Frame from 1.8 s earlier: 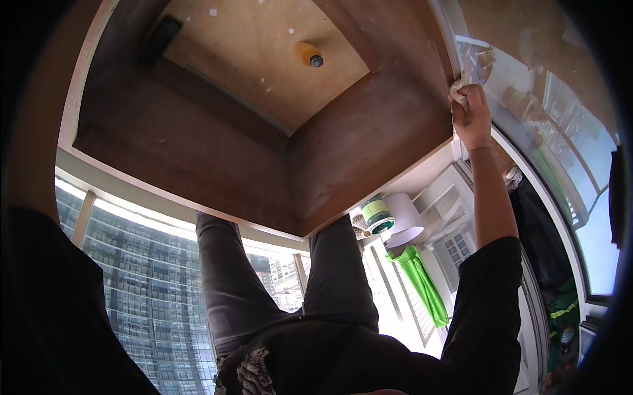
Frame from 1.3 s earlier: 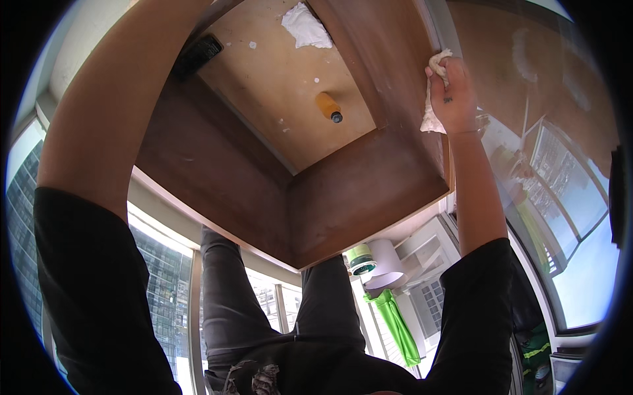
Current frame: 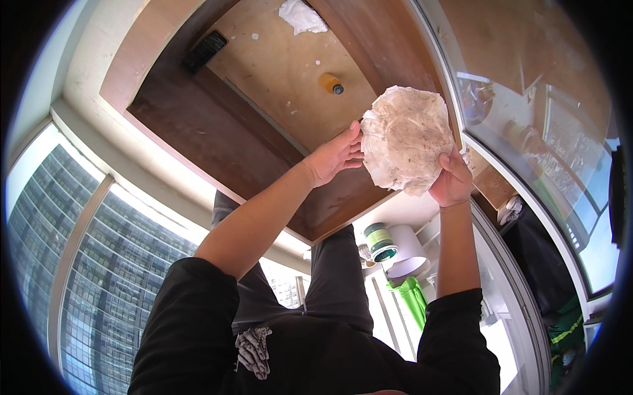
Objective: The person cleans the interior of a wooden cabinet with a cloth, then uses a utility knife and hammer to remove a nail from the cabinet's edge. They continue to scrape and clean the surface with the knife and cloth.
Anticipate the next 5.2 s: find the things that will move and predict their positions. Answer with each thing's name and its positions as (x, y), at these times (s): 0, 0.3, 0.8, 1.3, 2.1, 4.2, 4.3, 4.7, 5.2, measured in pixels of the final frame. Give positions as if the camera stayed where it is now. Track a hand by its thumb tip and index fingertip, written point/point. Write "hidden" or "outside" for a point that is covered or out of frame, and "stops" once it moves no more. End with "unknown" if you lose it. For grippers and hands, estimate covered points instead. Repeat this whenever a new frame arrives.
stained off-white cloth: (407, 139) (381, 133) (365, 1) outside (346, 21) (434, 119) (429, 117) (408, 78) (391, 92)
left hand: (356, 121)/(372, 130) (370, 115)/(388, 116) (384, 16)/(372, 7) outside (334, 3)/(334, 4) (433, 110)/(434, 110) (425, 104)/(431, 105) (408, 68)/(411, 66) (385, 79)/(393, 85)
right hand: (442, 157)/(431, 125) (430, 130)/(424, 123) (436, 39)/(435, 37) (440, 44)/(434, 45) (438, 45)/(437, 44) (431, 32)/(423, 46) (432, 33)/(423, 46) (429, 30)/(423, 35) (422, 27)/(417, 30)

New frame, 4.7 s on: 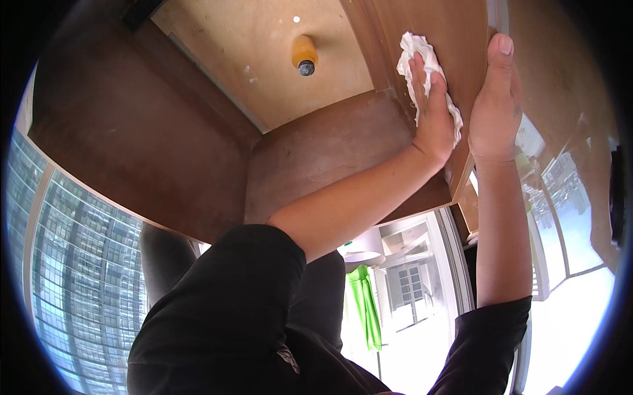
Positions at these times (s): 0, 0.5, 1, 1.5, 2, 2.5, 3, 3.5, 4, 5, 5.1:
stained off-white cloth: (425, 79) (395, 77) (432, 135) (443, 164) (445, 171) (318, 151) (263, 62) stops
left hand: (431, 69)/(437, 62) (392, 61)/(401, 69) (431, 122)/(452, 125) (448, 151)/(447, 150) (453, 170)/(440, 156) (313, 157)/(320, 148) (204, 78)/(209, 79) (224, 209)/(230, 229) (170, 263)/(167, 237) (154, 217)/(142, 209) (167, 229)/(154, 217)
right hand: (507, 39)/(480, 33) (506, 32)/(479, 24) (501, 36)/(486, 31) (496, 32)/(487, 34) (491, 30)/(478, 30) (486, 35)/(474, 38) (484, 34)/(473, 37) (483, 30)/(478, 30) (298, 281)/(309, 284) (257, 277)/(290, 249) (257, 275)/(290, 248)

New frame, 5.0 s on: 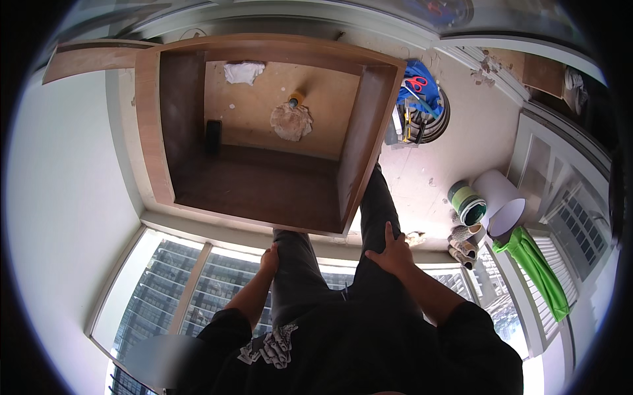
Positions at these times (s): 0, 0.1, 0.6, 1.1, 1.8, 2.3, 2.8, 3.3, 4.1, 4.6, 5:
yellow and black utility knife: (408, 122) (408, 122) (408, 122) (408, 122) (406, 123) (422, 124) (408, 119) (396, 91) (373, 80) stops
claw hammer with teal grip: (417, 98) (417, 98) (417, 98) (417, 98) (417, 98) (417, 98) (417, 98) (412, 97) (402, 150) (394, 142) (393, 141)
left hand: (281, 245)/(274, 247) (292, 249)/(283, 247) (414, 292)/(390, 265) (366, 236)/(331, 232) (409, 185)/(402, 162) (412, 173)/(403, 155) (408, 191)/(397, 181) (409, 179)/(407, 168) (374, 81)/(370, 85) (376, 72)/(369, 83) (375, 74)/(370, 84)
right hand: (367, 255)/(390, 222) (367, 254)/(391, 221) (368, 254)/(391, 224) (392, 203)/(399, 201) (404, 126)/(410, 128) (428, 136)/(425, 143) (410, 114)/(414, 112) (421, 107)/(422, 102) (379, 159)/(379, 160) (372, 150)/(372, 152) (373, 149)/(372, 151)

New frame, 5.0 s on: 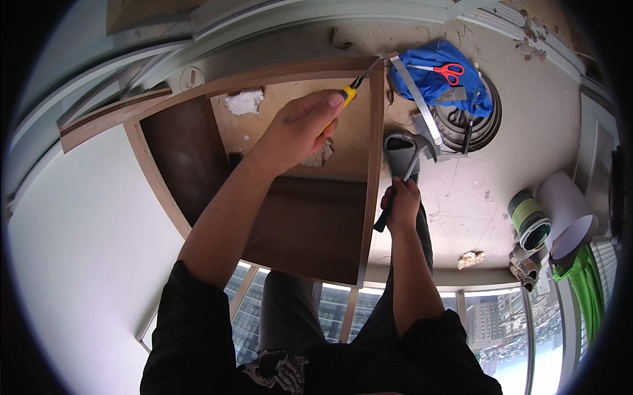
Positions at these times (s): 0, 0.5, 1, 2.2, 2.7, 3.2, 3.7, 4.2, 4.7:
left hand: (337, 94)/(350, 104) (336, 92)/(350, 102) (341, 94)/(340, 121) (349, 101)/(358, 111) (355, 107)/(360, 105) (354, 103)/(360, 104) (355, 105)/(360, 104) stops
right hand: (395, 178)/(395, 180) (395, 177)/(394, 181) (395, 177)/(394, 180) (394, 175)/(395, 179) (396, 173)/(394, 174) (394, 169)/(391, 167) stops

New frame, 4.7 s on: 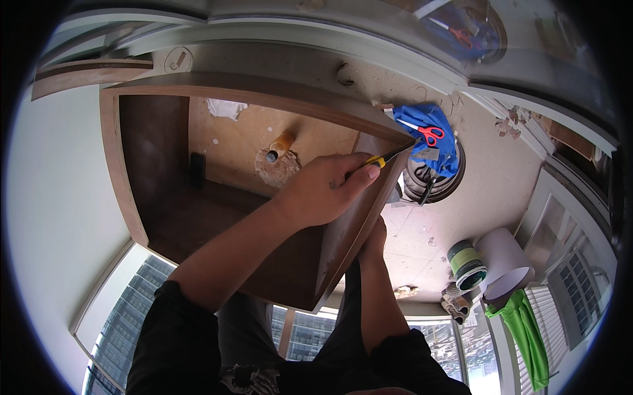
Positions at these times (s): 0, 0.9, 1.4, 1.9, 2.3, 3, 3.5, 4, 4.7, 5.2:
yellow and black utility knife: (377, 161) (378, 162) (379, 160) (378, 160) (377, 153) (379, 153) stops
claw hammer with teal grip: hidden hidden hidden (415, 206) (471, 207) (454, 197) (446, 193) (457, 196) (454, 193) (454, 201)
left hand: (376, 172)/(370, 163) (376, 171)/(371, 165) (377, 169)/(372, 164) (375, 167)/(368, 164) (375, 162)/(365, 160) (376, 160)/(355, 174) (376, 160)/(363, 161) (378, 163)/(365, 150) stops
right hand: (364, 210)/(362, 210) (365, 207)/(361, 205) (367, 207)/(363, 207) (409, 209)/(402, 209) (459, 223)/(454, 215) (447, 215)/(445, 211) (444, 212)/(444, 209) (450, 215)/(446, 211) (450, 214)/(447, 212) (449, 219)/(446, 218)

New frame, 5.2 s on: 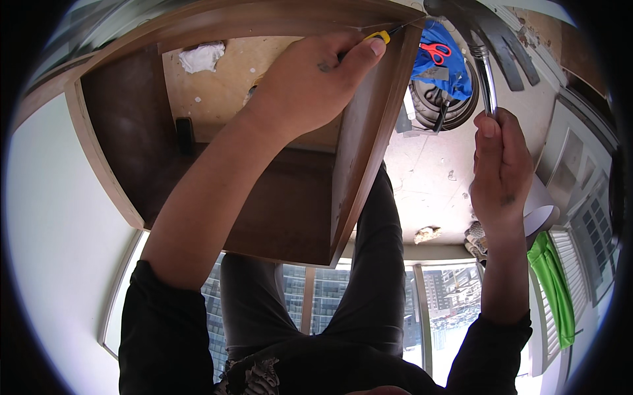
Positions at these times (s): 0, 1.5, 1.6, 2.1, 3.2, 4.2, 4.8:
yellow and black utility knife: (381, 38) (379, 35) (378, 35) (380, 37) (378, 39) (305, 168) (333, 135)
claw hammer with teal grip: (489, 97) (509, 93) (514, 97) (484, 89) (491, 111) (431, 113) (417, 121)
left hand: (385, 51)/(364, 48) (383, 50)/(362, 50) (382, 50)/(361, 50) (382, 49)/(360, 51) (382, 50)/(358, 55) (313, 173)/(305, 171) (339, 129)/(328, 130)
right hand: (488, 121)/(482, 122) (496, 116)/(487, 120) (502, 120)/(492, 122) (481, 114)/(477, 123) (488, 122)/(474, 137) (423, 120)/(427, 121) (415, 26)/(421, 36)

